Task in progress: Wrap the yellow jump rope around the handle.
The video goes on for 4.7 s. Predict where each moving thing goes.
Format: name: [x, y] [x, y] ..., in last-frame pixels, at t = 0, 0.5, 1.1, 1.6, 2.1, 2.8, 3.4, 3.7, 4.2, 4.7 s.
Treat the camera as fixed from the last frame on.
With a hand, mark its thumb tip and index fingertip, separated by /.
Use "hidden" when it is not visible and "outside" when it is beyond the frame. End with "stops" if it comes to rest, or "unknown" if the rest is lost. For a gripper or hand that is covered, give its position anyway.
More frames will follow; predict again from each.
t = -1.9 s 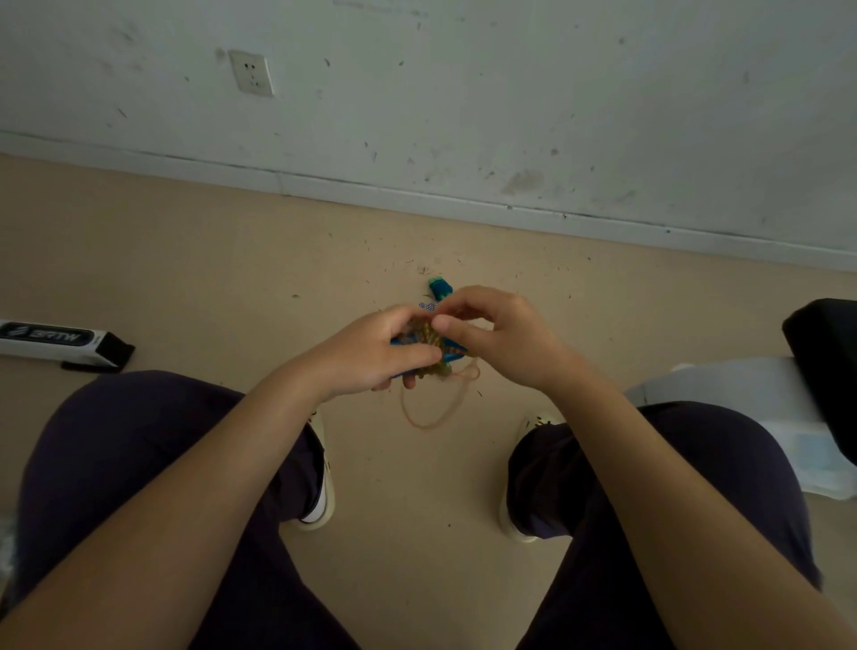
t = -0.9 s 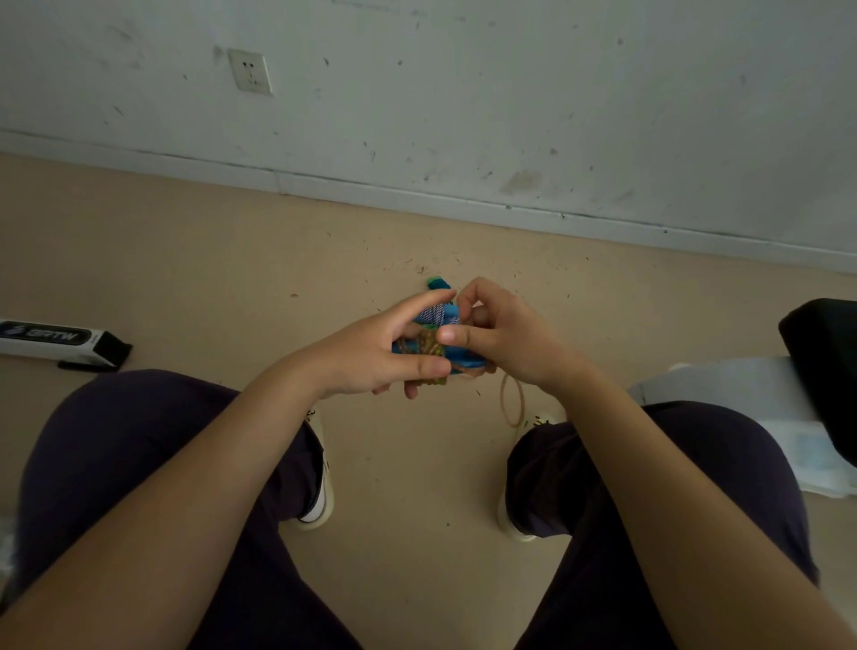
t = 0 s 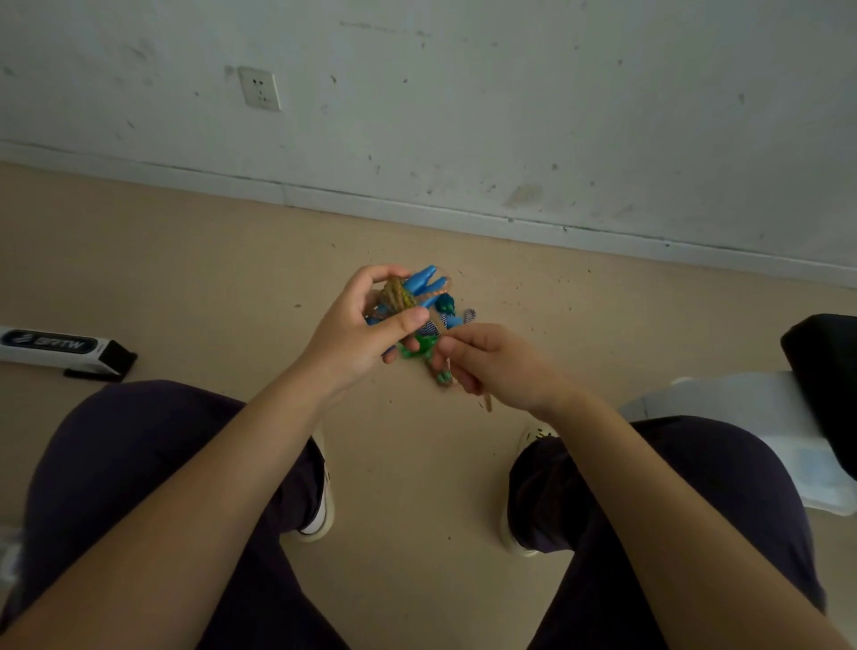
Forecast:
yellow jump rope with blue handles: [399, 298] [385, 294] [418, 332] [391, 306] [388, 307] [405, 318] [406, 318] [408, 320] [414, 326] [419, 334]
left hand: [423, 310]/[411, 276] [410, 298]/[391, 274] [445, 360]/[441, 322] [422, 321]/[403, 290] [421, 321]/[401, 289] [441, 333]/[420, 303] [438, 335]/[421, 302] [439, 338]/[423, 307] [444, 353]/[432, 310] [445, 363]/[439, 316]
right hand: [442, 339]/[440, 366] [429, 336]/[425, 370] [451, 320]/[461, 327] [468, 320]/[457, 325] [466, 304]/[459, 314] [465, 311]/[461, 293] [468, 300]/[474, 277] [460, 303]/[468, 297] [456, 312]/[464, 311] [454, 319]/[467, 318]

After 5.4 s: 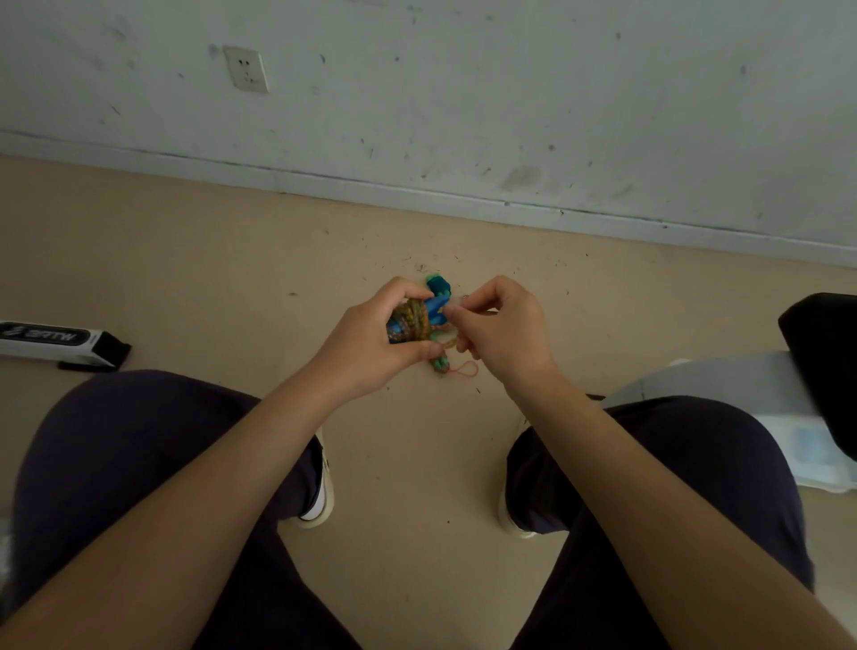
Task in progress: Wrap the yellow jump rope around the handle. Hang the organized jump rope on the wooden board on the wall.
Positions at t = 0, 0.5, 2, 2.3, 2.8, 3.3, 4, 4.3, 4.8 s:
yellow jump rope with blue handles: [414, 319] [402, 308] [403, 321] [417, 336] [384, 328] [398, 332] [404, 326] [406, 334] [411, 311]
pink jump rope with green handles: [439, 362] [439, 362] [439, 362] [439, 362] [439, 362] [439, 362] [439, 362] [431, 358] [434, 326]
bright green jump rope: [423, 332] [423, 332] [423, 332] [423, 332] [423, 332] [423, 332] [423, 332] [423, 332] [424, 288]
left hand: [443, 350]/[433, 301] [432, 334]/[419, 292] [436, 306]/[432, 301] [449, 330]/[442, 329] [417, 313]/[401, 327] [433, 329]/[422, 325] [419, 323]/[408, 330] [423, 331]/[411, 335] [428, 308]/[431, 302]
right hand: [450, 306]/[466, 311] [438, 312]/[437, 297] [451, 295]/[446, 309] [494, 269]/[493, 287] [437, 305]/[455, 313] [463, 265]/[490, 281] [444, 321]/[454, 324] [425, 348]/[433, 350] [434, 303]/[426, 312]

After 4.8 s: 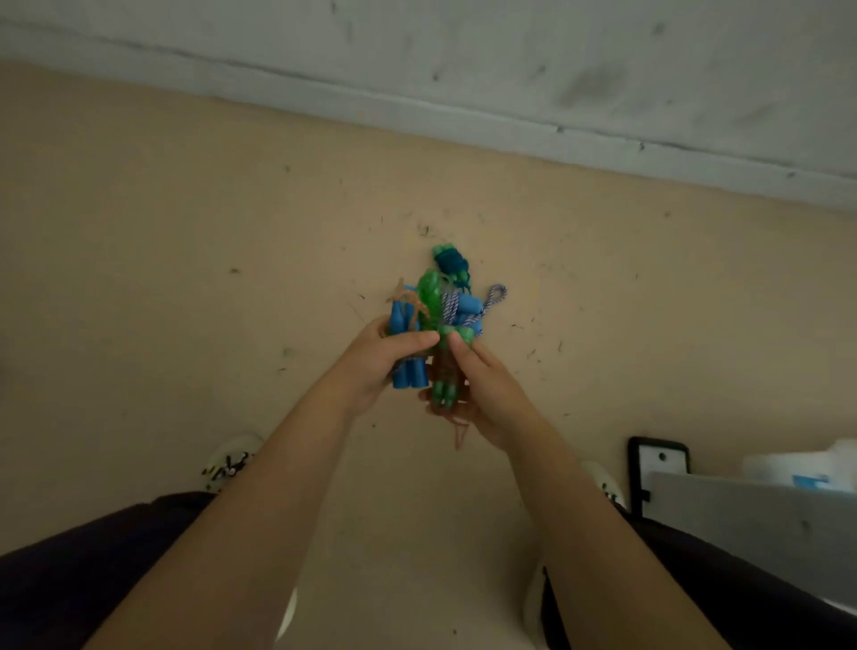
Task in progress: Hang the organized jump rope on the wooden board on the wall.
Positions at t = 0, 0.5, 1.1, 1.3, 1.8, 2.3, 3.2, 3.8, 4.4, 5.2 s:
pink jump rope with green handles: [446, 373] hidden hidden outside hidden hidden hidden hidden hidden hidden
bright green jump rope: [430, 298] hidden hidden outside hidden hidden hidden hidden hidden hidden

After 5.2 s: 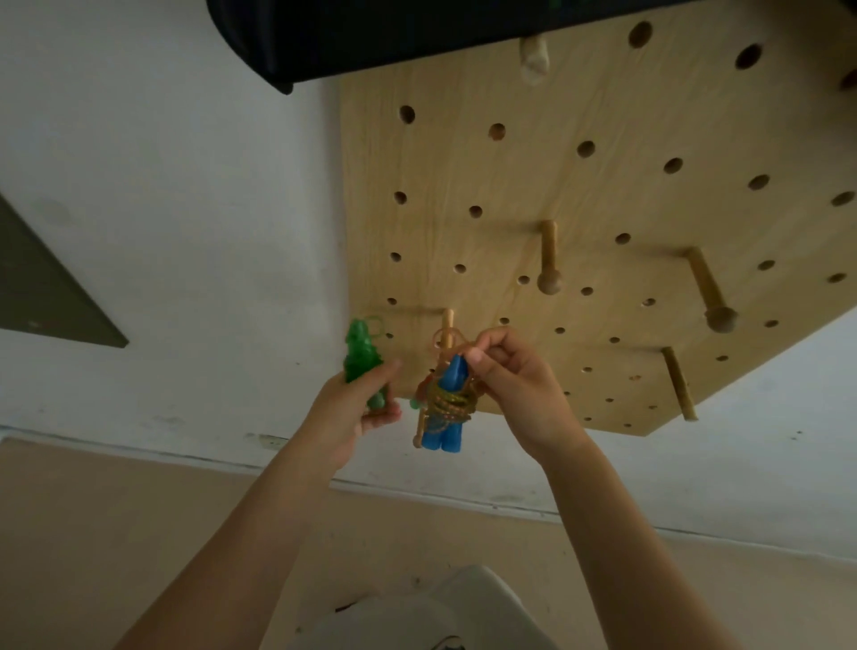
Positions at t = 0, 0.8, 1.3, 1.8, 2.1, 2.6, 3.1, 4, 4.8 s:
yellow jump rope with blue handles: [449, 399] [425, 426] [435, 391] stops
bright green jump rope: [363, 362] [403, 349] [406, 333] [410, 354] [412, 373] [416, 414] [432, 416] [435, 402] [455, 390]
left hand: [401, 362]/[397, 368] [438, 380]/[430, 368] [439, 351]/[424, 338] [437, 367]/[417, 340] [443, 366]/[432, 352] [443, 393]/[436, 406] [443, 397]/[442, 393] [438, 376]/[433, 372] [439, 347]/[437, 337]
right hand: [469, 353]/[471, 357] [448, 389]/[445, 393] [462, 356]/[457, 359] [458, 323]/[440, 344] [436, 331]/[432, 357] [452, 379]/[458, 378] [442, 388]/[440, 387] [454, 379]/[453, 378] [447, 336]/[454, 346]

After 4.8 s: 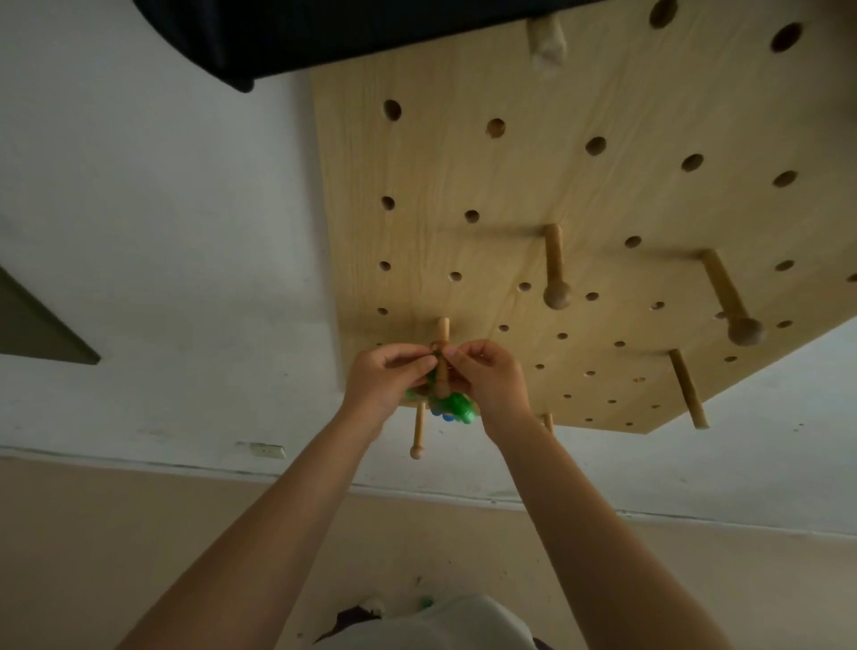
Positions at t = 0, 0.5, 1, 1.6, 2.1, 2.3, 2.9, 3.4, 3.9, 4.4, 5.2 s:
striped jump rope with light blue handles: hidden outside outside outside outside [408, 628] [428, 648] outside outside [641, 547] [485, 476]
dark teal jump rope with green handles: hidden [434, 619] [434, 619] [434, 619] [434, 619] [434, 619] [443, 605] outside outside [619, 465] [521, 437]
left hand: [436, 361]/[433, 350] [411, 370]/[410, 373] outside outside/[412, 621] [445, 649]/[435, 635] [414, 612]/[403, 606] [433, 623]/[425, 618] outside outside/[629, 630] [618, 466]/[565, 412] [484, 384]/[488, 356]
right hand: [444, 349]/[451, 359] [471, 374]/[466, 380] outside outside/[470, 644] [438, 619]/[439, 627] [442, 595]/[450, 595] [451, 615]/[449, 608] outside outside [627, 424]/[649, 430] [522, 363]/[526, 365]

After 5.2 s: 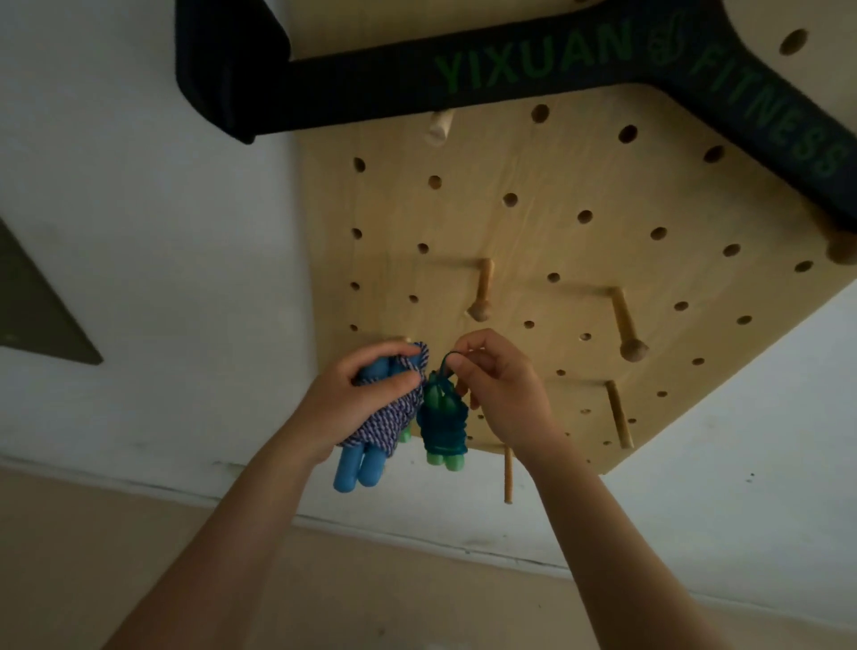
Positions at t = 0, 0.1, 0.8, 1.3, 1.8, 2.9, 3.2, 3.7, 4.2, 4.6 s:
striped jump rope with light blue handles: [383, 413] [364, 412] [334, 436] [339, 398] [354, 401] [353, 444] [403, 462] [578, 455] [605, 455] [600, 448]
dark teal jump rope with green handles: [443, 421] [432, 423] [371, 483] [382, 435] [394, 434] [396, 485] [449, 500] [603, 519] [630, 493] [621, 454]
left hand: [415, 373]/[421, 351] [417, 394]/[408, 358] [387, 442]/[373, 430] [387, 407]/[373, 395] [391, 405]/[385, 395] [388, 443]/[387, 430] [447, 457]/[442, 445] [603, 465]/[601, 461] [618, 447]/[619, 442] [597, 432]/[609, 399]
right hand: [451, 361]/[452, 361] [426, 375]/[425, 373] [398, 427]/[396, 427] [396, 393]/[398, 394] [400, 394]/[404, 397] [397, 442]/[401, 439] [454, 441]/[451, 443] [606, 468]/[606, 471] [639, 450]/[640, 450] [632, 417]/[636, 421]

